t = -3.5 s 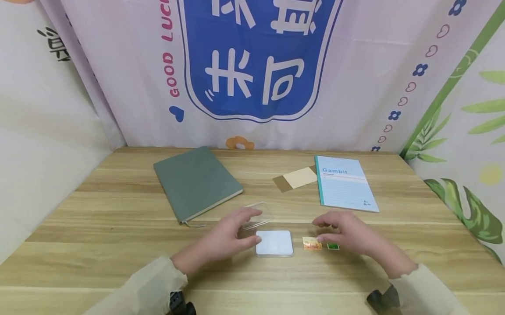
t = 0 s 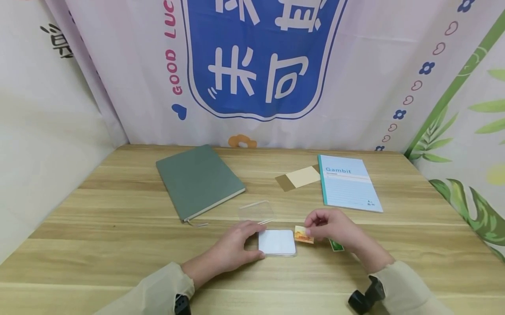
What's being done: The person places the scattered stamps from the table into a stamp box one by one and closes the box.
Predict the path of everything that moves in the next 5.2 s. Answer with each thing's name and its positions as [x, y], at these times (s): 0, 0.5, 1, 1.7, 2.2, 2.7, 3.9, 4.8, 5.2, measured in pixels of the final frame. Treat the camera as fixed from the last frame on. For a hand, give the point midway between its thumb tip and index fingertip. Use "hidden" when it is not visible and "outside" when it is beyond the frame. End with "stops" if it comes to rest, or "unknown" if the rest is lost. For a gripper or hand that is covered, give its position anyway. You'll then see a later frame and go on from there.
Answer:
orange and yellow stamp: [304, 234] [291, 236] [279, 238] [272, 242] stops
right hand: [298, 230] [286, 232] [273, 233] [265, 236] [264, 237] [264, 236] [295, 225] [322, 233] [325, 237]

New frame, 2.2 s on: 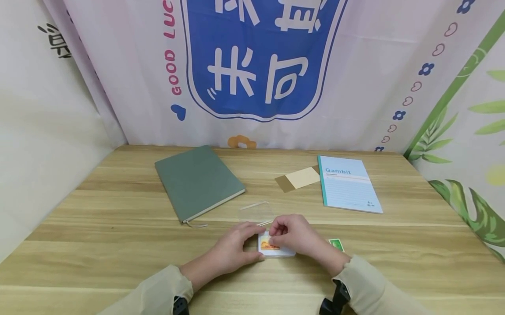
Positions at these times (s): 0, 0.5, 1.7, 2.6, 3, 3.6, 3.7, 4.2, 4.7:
right hand: [264, 239] [263, 238] [295, 226] [322, 234] [325, 239] [326, 241] stops

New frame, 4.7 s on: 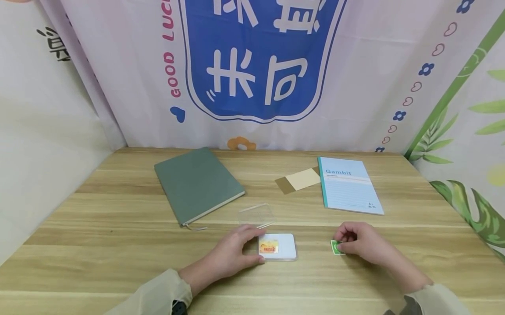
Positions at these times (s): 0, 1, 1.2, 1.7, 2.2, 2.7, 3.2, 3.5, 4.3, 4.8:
green stamp: [338, 248] [320, 238] [314, 237] [294, 240] [288, 245] stops
left hand: [259, 244] [259, 244] [258, 244] [259, 245] [259, 245] [259, 244] [258, 242] [247, 224] [240, 220] [242, 219]
right hand: [328, 244] [314, 233] [307, 233] [287, 236] [281, 239] [280, 239] [280, 235] [276, 221] [262, 211] [259, 213]

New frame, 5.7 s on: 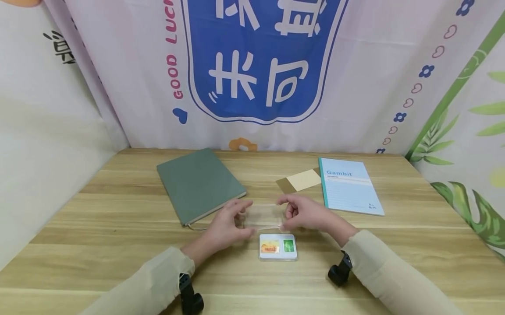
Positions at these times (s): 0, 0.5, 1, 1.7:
clear plastic box lid: [264, 217] [274, 225] [278, 243] hidden
left hand: [247, 216] [255, 224] [259, 241] unknown
right hand: [271, 215] [281, 226] [286, 242] unknown

